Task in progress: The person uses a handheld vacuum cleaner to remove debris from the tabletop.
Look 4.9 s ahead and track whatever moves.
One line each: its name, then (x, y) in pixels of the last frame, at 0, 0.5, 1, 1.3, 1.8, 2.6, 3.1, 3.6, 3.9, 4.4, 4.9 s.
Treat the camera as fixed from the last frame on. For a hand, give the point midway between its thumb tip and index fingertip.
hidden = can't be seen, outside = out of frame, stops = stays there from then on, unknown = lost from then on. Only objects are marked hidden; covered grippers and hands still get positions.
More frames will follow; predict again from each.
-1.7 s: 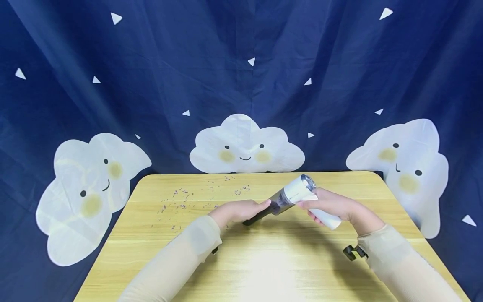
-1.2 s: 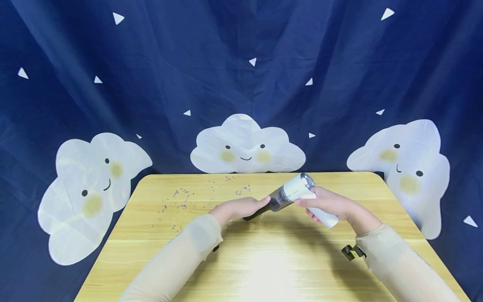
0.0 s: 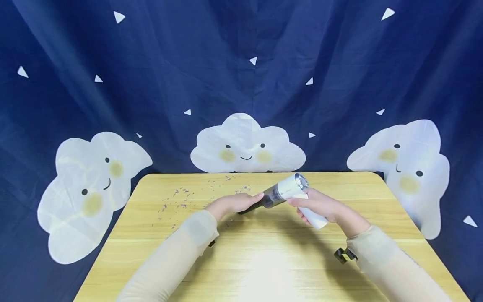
white handheld vacuum cleaner: (286, 190) (282, 189) (281, 192) (279, 194) (279, 196) (290, 196) (297, 193) (306, 193) (308, 191) (307, 192) (302, 192)
left hand: (260, 200) (256, 197) (254, 205) (253, 206) (251, 211) (264, 210) (267, 197) (276, 193) (279, 190) (280, 187) (275, 184)
right hand: (289, 204) (285, 203) (285, 207) (284, 210) (283, 212) (295, 211) (299, 207) (307, 207) (308, 205) (305, 205) (299, 205)

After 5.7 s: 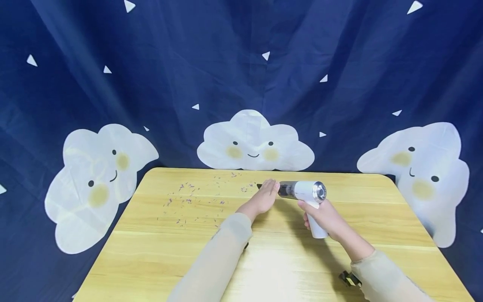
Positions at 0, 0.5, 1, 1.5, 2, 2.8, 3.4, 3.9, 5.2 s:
white handheld vacuum cleaner: (303, 191) (299, 192) (293, 191) (289, 189) (283, 185) (286, 179) (294, 181) (299, 185) (303, 192)
left hand: (276, 181) (272, 180) (269, 177) (267, 174) (262, 170) (263, 170) (266, 174) (268, 178) (269, 185)
right hand: (299, 205) (293, 206) (286, 203) (280, 199) (274, 195) (280, 192) (289, 194) (295, 198) (298, 206)

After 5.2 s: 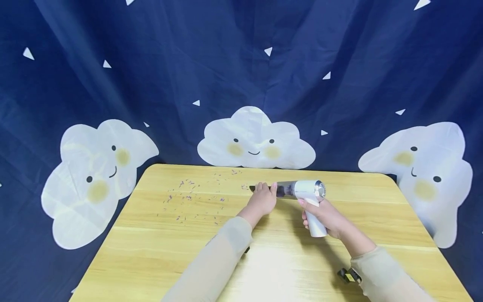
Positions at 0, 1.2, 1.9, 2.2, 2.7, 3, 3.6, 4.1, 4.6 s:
white handheld vacuum cleaner: (303, 190) (294, 185) (293, 190) (290, 191) (285, 191) (283, 190) (278, 189) (275, 185) (274, 183)
left hand: (269, 183) (262, 177) (259, 183) unknown
right hand: (298, 204) (289, 199) (288, 204) (285, 205) (279, 204) (274, 201) (269, 198) (266, 194) (265, 192)

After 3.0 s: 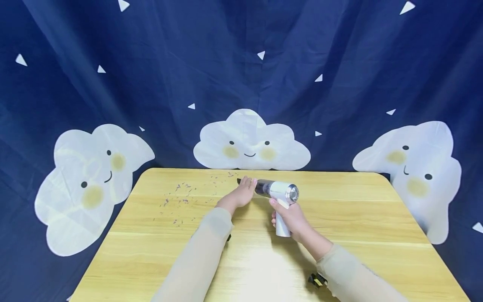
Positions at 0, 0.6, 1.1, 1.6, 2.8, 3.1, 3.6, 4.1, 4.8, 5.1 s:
white handheld vacuum cleaner: (278, 190) (274, 190) (271, 186) (270, 184) (268, 183) (270, 185) (266, 185) (264, 186) (258, 188) (254, 188)
left hand: (252, 178) (252, 173) (250, 171) (247, 171) (243, 171) unknown
right hand: (270, 202) (265, 199) (262, 195) (261, 193) (260, 192) (262, 195) (260, 195) (257, 197) (250, 198) (248, 197)

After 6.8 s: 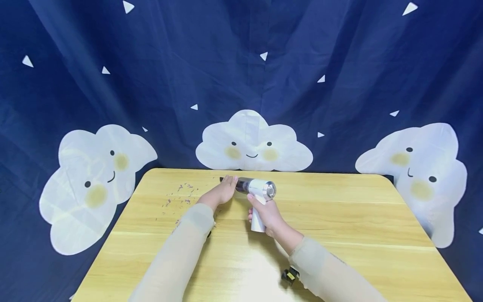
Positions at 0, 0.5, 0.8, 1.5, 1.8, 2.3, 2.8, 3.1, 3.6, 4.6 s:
white handheld vacuum cleaner: (257, 188) (252, 185) (247, 183) (246, 178) (245, 178) (249, 176) (255, 174) (257, 175) (258, 176) (251, 181)
left hand: (233, 176) (230, 173) (226, 172) (223, 176) (223, 177) (223, 179) (230, 179) unknown
right hand: (248, 197) (243, 192) (239, 190) (240, 185) (239, 187) (244, 188) (251, 186) (253, 185) (257, 188) (250, 192)

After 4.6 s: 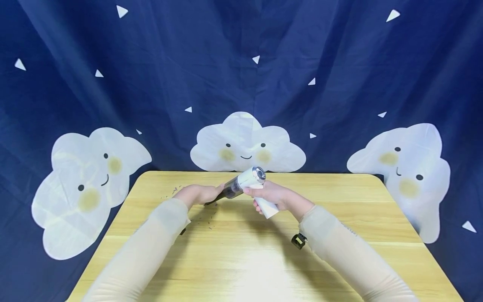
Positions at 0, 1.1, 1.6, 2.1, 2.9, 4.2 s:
white handheld vacuum cleaner: (245, 181) (255, 176) (256, 178) (255, 181) (253, 186) (250, 186)
left hand: (219, 190) (232, 186) (232, 190) (231, 195) (228, 203) (224, 204)
right hand: (244, 192) (254, 187) (255, 189) (257, 193) (255, 200) (252, 200)

